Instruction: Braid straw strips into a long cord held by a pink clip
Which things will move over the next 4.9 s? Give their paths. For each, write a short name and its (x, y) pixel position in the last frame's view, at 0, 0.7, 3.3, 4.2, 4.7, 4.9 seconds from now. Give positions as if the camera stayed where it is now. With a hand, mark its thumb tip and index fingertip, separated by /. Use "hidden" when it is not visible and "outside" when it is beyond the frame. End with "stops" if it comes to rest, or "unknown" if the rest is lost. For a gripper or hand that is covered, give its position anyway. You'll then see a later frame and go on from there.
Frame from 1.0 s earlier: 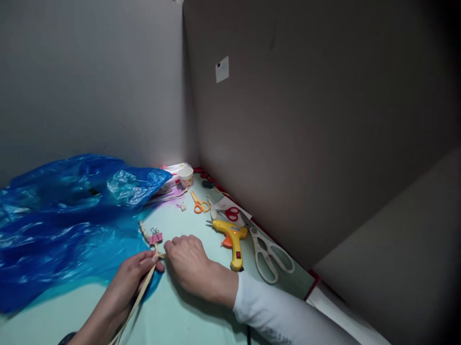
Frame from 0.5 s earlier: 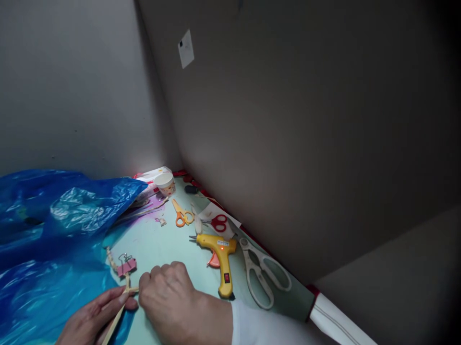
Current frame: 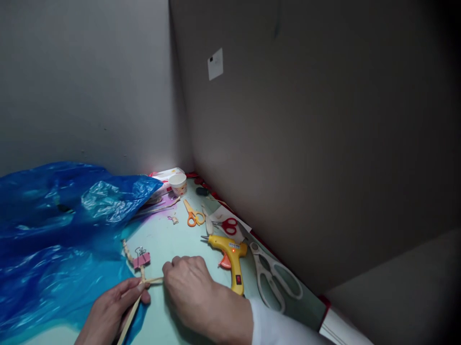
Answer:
braided straw cord with pink clip: (143, 278) (142, 280) hidden (148, 271) (151, 264) (156, 265)
blue plastic bag: (63, 240) (63, 240) (38, 255) (3, 256) (5, 228) (2, 238)
right hand: (176, 276)/(171, 274) (208, 207)/(211, 199) (73, 210)/(68, 210) (53, 222)/(46, 212) outside (6, 225)/(3, 216)

